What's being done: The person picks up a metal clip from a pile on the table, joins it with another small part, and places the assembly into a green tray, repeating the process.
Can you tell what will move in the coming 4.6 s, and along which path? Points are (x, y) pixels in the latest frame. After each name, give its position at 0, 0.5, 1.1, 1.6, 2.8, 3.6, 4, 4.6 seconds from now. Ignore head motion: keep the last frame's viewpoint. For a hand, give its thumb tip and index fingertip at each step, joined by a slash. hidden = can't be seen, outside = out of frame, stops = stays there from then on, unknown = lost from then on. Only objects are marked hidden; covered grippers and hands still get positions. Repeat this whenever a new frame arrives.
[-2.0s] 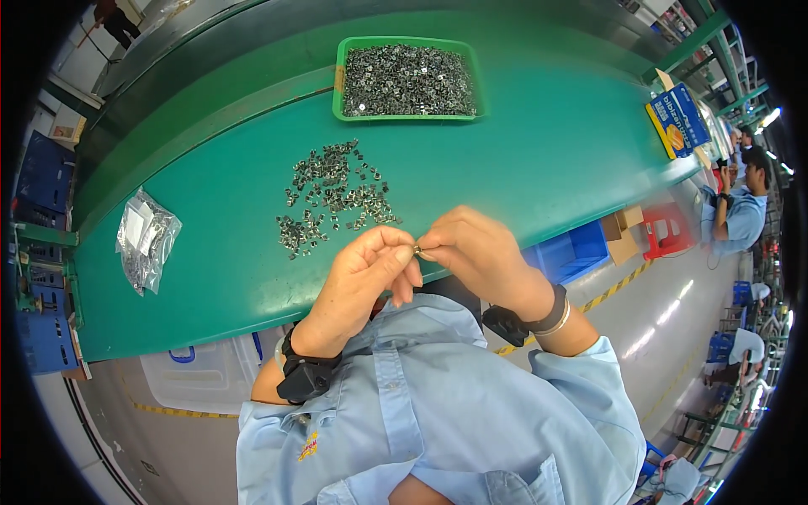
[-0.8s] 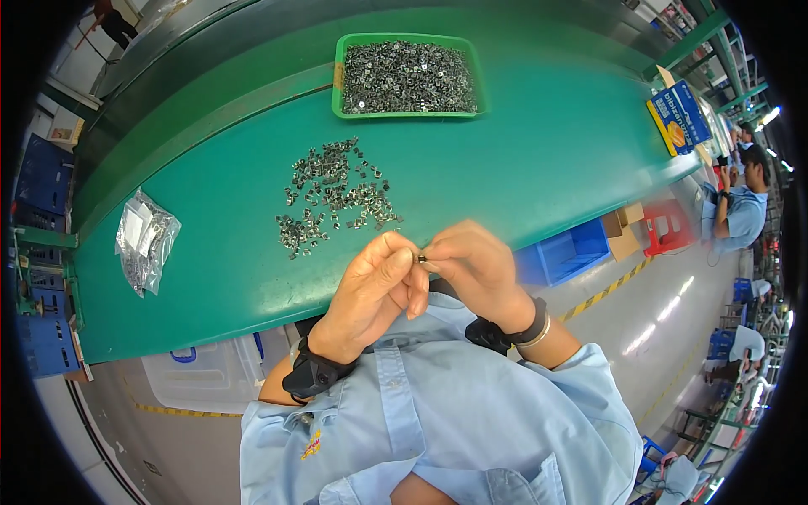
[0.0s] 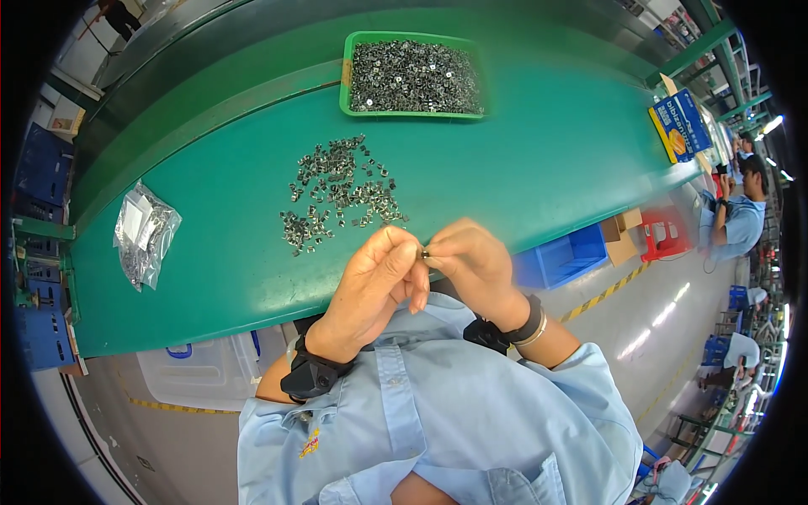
small metal clip: hidden hidden (406, 220) (413, 243) (414, 253) (423, 263) (421, 266) hidden
left hand: (408, 245)/(416, 256) (365, 229)/(379, 228) unknown
right hand: (429, 260)/(435, 253) (455, 114)/(456, 111) (422, 225)/(416, 213) (422, 250)/(433, 235) (423, 259)/(424, 248) (429, 265)/(434, 256) (426, 270)/(431, 263) (452, 91)/(453, 85)

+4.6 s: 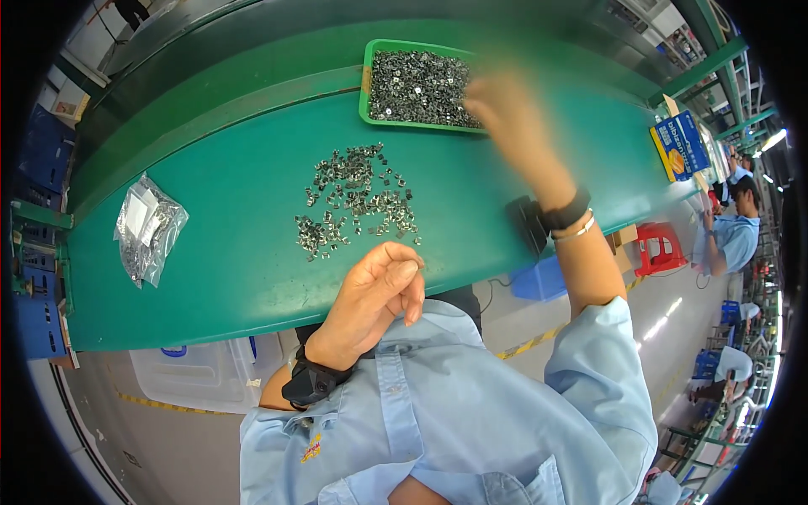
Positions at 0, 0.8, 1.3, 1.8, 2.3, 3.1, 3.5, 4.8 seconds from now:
small metal clip: hidden hidden (401, 188) (425, 243) (424, 251) (429, 263) stops
left hand: (407, 261)/(417, 262) (407, 262)/(419, 265) (408, 262)/(418, 263) (416, 243)/(424, 239) (408, 242)/(424, 244) (416, 259)/(423, 266) stops
right hand: (471, 107)/(472, 100) (429, 201)/(426, 191) (411, 193)/(409, 181) (429, 259)/(423, 240) (433, 259)/(435, 244) (435, 271)/(439, 256) stops

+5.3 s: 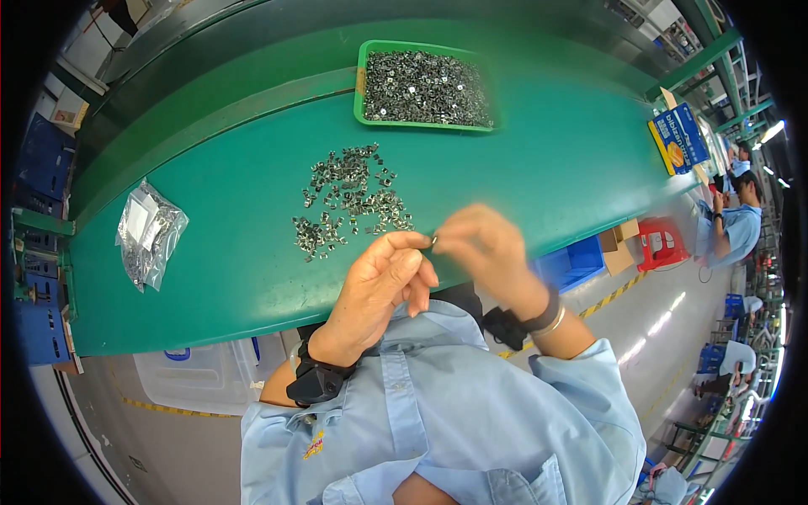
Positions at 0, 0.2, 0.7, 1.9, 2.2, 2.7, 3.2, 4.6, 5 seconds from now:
small metal clip: hidden hidden (393, 174) (425, 229) (429, 242) (427, 248) (427, 250) (430, 254) (438, 260)
right hand: (443, 239)/(445, 230) (473, 99)/(472, 94) (405, 177)/(406, 170) (430, 235)/(435, 218) (431, 251)/(433, 233) (437, 255)/(439, 239) (437, 254)/(437, 241) (437, 259)/(440, 249) (442, 261)/(448, 250)

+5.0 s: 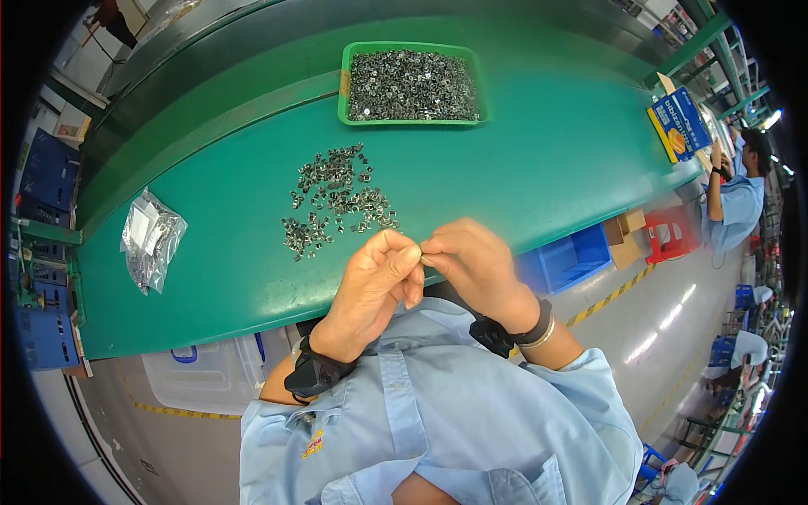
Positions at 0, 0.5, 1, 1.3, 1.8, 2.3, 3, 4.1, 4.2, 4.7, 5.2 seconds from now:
small metal clip: hidden hidden hidden hidden (397, 236) (412, 222) (405, 242) (404, 253) (407, 255) stops
left hand: (405, 246)/(412, 256) (404, 247)/(414, 256) (400, 244)/(412, 253) (401, 283)/(412, 286) (418, 305)/(426, 310) (382, 252)/(393, 256) (389, 242)/(404, 246) (388, 251)/(397, 256) stops
right hand: (426, 257)/(429, 245) (427, 266)/(431, 254) (424, 254)/(430, 247) (442, 105)/(442, 106) (407, 242)/(410, 228) (415, 234)/(409, 210) (416, 252)/(393, 222) (412, 263)/(413, 250) stops

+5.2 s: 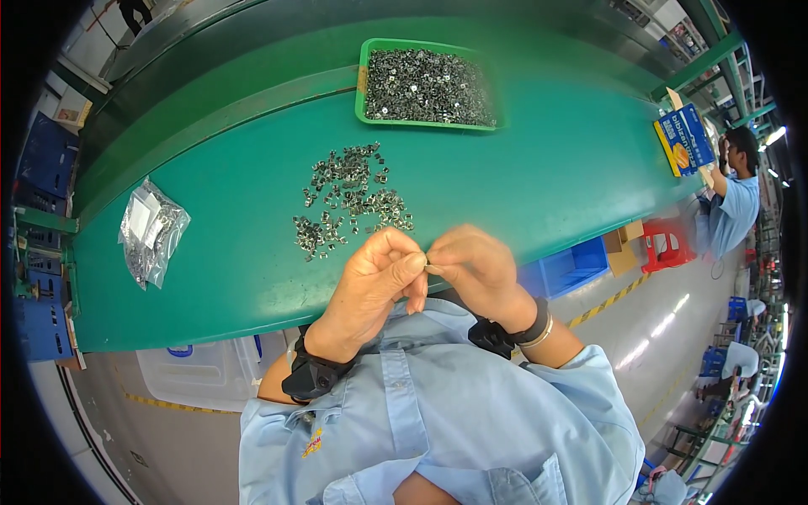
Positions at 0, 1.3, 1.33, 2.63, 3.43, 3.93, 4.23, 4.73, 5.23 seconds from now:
small metal clip: hidden (409, 210) (409, 213) (428, 256) (436, 269) (438, 274) (436, 274) (437, 271) (437, 239)
left hand: (412, 252)/(414, 262) (409, 275)/(420, 282) (409, 274)/(420, 281) (411, 254)/(430, 254) (423, 262)/(427, 270) (421, 266)/(430, 272) (427, 264)/(428, 273) (425, 257)/(429, 270) (412, 244)/(422, 252)
right hand: (429, 269)/(436, 260) (425, 201)/(418, 190) (424, 207)/(416, 196) (436, 263)/(441, 251) (439, 275)/(444, 266) (441, 281)/(448, 273) (439, 280)/(447, 274) (440, 275)/(447, 269) (446, 221)/(450, 218)

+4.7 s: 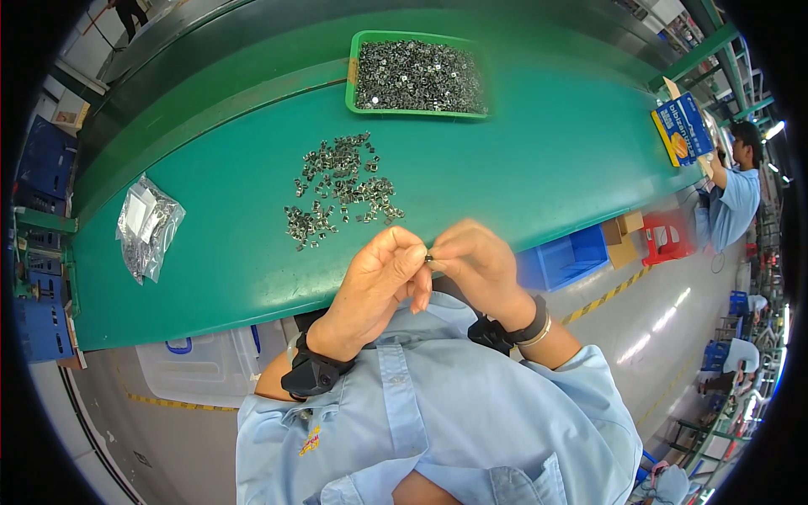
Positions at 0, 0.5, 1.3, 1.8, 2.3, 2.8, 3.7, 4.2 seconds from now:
small metal clip: (428, 258) (427, 226) hidden hidden hidden hidden hidden hidden
small metal clip: hidden hidden (388, 168) (409, 238) (416, 246) (422, 254) (424, 252) (436, 220)
left hand: (415, 243)/(420, 257) (402, 231)/(413, 239) (391, 238)/(405, 238) (393, 237)/(411, 238) (402, 242)/(418, 246) (406, 248)/(417, 254) (408, 245)/(414, 255) (397, 239)/(413, 241)
right hand: (431, 263)/(438, 255) (437, 208)/(440, 205) (399, 171)/(395, 160) (418, 244)/(419, 231) (426, 249)/(427, 238) (428, 259)/(430, 246) (427, 258)/(432, 252) (445, 202)/(448, 197)

